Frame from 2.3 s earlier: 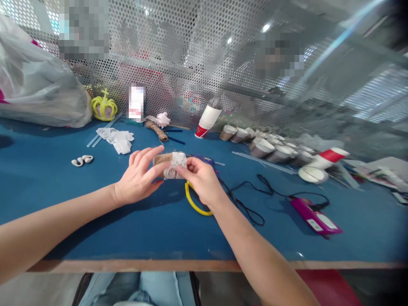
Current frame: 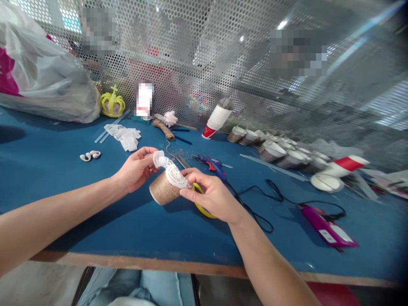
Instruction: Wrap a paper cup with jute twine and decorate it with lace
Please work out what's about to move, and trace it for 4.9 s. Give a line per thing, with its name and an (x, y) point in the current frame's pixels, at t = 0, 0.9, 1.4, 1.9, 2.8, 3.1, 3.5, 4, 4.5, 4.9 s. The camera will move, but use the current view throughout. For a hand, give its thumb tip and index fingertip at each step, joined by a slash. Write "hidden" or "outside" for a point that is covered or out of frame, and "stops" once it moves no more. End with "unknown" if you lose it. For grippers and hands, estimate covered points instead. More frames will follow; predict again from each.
twine-wrapped paper cup: (166, 187) (164, 194) (161, 197) (161, 191) (171, 175) (171, 175) (173, 176) (172, 175) (173, 176) (170, 173)
white lace strip: (172, 172) (171, 181) (168, 186) (174, 178) (181, 167) (181, 170) (183, 173) (182, 173) (182, 169) (180, 169)
left hand: (163, 155)/(157, 153) (166, 159)/(161, 158) (170, 167)/(164, 164) (168, 166)/(164, 170) (180, 178)/(172, 168) (180, 186)/(171, 164) (181, 193)/(173, 164) (181, 188)/(171, 166) (175, 166)/(175, 172) (180, 182)/(170, 165)
right hand: (180, 190)/(188, 193) (180, 200)/(188, 200) (176, 205)/(185, 206) (180, 196)/(184, 195) (182, 173)/(184, 164) (182, 172)/(184, 164) (185, 170)/(188, 161) (186, 169)/(187, 161) (189, 169)/(189, 161) (182, 176)/(179, 174)

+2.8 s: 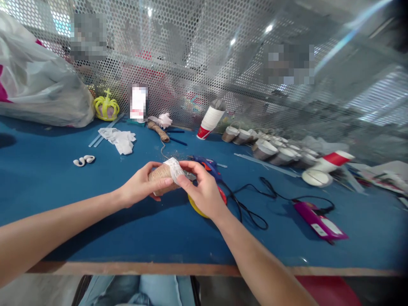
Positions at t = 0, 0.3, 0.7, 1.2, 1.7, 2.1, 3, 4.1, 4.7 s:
white lace strip: (175, 169) (175, 172) (177, 175) (176, 175) (176, 171) (174, 171) (170, 173) (173, 183) (173, 188)
left hand: (174, 180)/(167, 170) (174, 188)/(165, 166) (175, 194)/(167, 166) (175, 190)/(166, 168) (169, 168)/(170, 174) (174, 184)/(165, 167) (165, 174)/(167, 159) (170, 173)/(165, 170) (171, 176)/(166, 174)
right hand: (176, 174)/(178, 165) (176, 174)/(178, 165) (179, 171)/(182, 162) (179, 171)/(181, 162) (182, 171)/(182, 163) (176, 178)/(174, 176) (174, 184)/(177, 186) (193, 166)/(193, 178) (187, 166)/(186, 175)

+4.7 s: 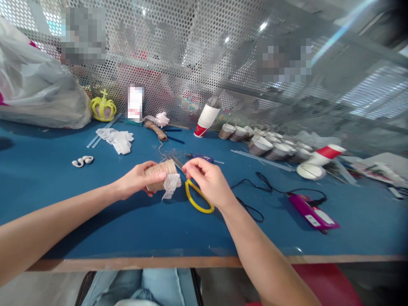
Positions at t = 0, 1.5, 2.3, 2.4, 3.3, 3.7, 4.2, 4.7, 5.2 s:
twine-wrapped paper cup: (161, 176) (155, 165) (155, 165) stops
white lace strip: (171, 184) (161, 181) (162, 182) (162, 182) (163, 180) (163, 180) (164, 184) (164, 183) (165, 188)
blue hot glue gun: (207, 160) (207, 171) (207, 170) (207, 170) (205, 170) (205, 171) (208, 165) (208, 167) (211, 164)
left hand: (169, 173)/(164, 172) (156, 155)/(152, 159) (158, 157)/(153, 161) (157, 157)/(153, 161) (157, 153)/(153, 163) (157, 152)/(154, 164) (158, 157)/(155, 162) (157, 158)/(155, 161) (159, 168)/(154, 156)
right hand: (185, 163)/(184, 172) (196, 180)/(198, 184) (197, 178)/(204, 188) (198, 178)/(204, 188) (194, 179)/(203, 192) (194, 181)/(199, 189) (197, 174)/(202, 184) (197, 177)/(203, 186) (200, 174)/(209, 187)

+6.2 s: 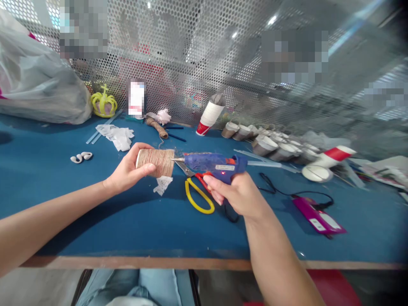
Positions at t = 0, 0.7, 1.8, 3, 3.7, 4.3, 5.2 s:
twine-wrapped paper cup: (156, 162) (157, 163) (156, 163) (159, 166) (157, 162) (157, 161) (175, 157)
white lace strip: (163, 184) (164, 185) (165, 182) (167, 187) (166, 182) (164, 175) (182, 161)
blue hot glue gun: (215, 166) (213, 166) (211, 166) (214, 162) (228, 148) (210, 162) (210, 162)
left hand: (157, 165)/(152, 152) (157, 162)/(154, 154) (157, 161)/(153, 155) (160, 172)/(153, 154) (157, 160)/(153, 154) (154, 153)/(153, 155) (164, 185)/(166, 153)
right hand: (203, 176)/(213, 191) (200, 177)/(204, 185) (198, 176)/(203, 186) (203, 174)/(205, 183) (217, 149)/(219, 159) (194, 164)/(190, 158) (181, 163)/(181, 162)

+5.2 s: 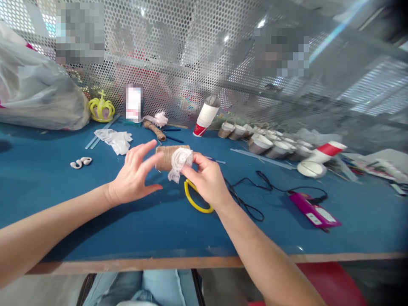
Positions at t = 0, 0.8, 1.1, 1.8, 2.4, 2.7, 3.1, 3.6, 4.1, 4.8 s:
twine-wrapped paper cup: (173, 159) (163, 169) (156, 177) (152, 184) (151, 187) (151, 188) (147, 190) (157, 175) (157, 182) (161, 186)
white lace strip: (180, 162) (162, 185) (158, 172) (158, 176) (158, 180) (158, 184) (156, 187) (167, 169) (169, 178) (172, 183)
left hand: (163, 187)/(164, 155) (163, 183)/(166, 181) (160, 160)/(153, 159) (160, 159)/(153, 161) (162, 163)/(155, 164) (163, 165)/(155, 168) (162, 163)/(157, 170) (159, 167)/(167, 168) (162, 166)/(166, 179) (168, 185)/(165, 173)
right hand: (179, 165)/(179, 164) (171, 183)/(179, 190) (167, 190)/(173, 196) (164, 197)/(169, 203) (164, 200)/(167, 206) (163, 202)/(167, 207) (162, 203)/(164, 209) (170, 188)/(172, 172) (176, 189)/(170, 187) (174, 185)/(169, 171)

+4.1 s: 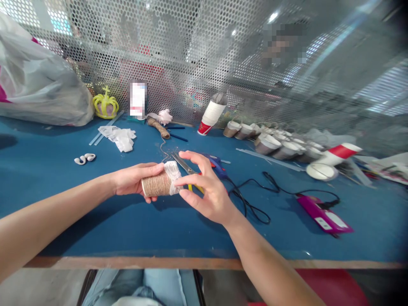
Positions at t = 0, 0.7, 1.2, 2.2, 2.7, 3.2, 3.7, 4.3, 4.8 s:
twine-wrapped paper cup: (161, 181) (165, 185) (166, 173) (166, 170) (165, 168) (162, 168) (162, 167) (161, 164) (160, 164)
left hand: (167, 164)/(170, 177) (173, 185)/(169, 172) (174, 191)/(167, 158) (170, 182)/(164, 154) (171, 181)/(164, 158) (172, 181)/(160, 160) (171, 180)/(161, 157) (168, 177)/(159, 155) (168, 177)/(157, 156)
right hand: (181, 189)/(174, 186) (178, 185)/(174, 170) (179, 176)/(179, 174) (180, 179)/(182, 180) (180, 178)/(178, 170) (188, 167)/(186, 162) (212, 168)/(213, 166) (207, 173)/(207, 179) (205, 177)/(205, 184)

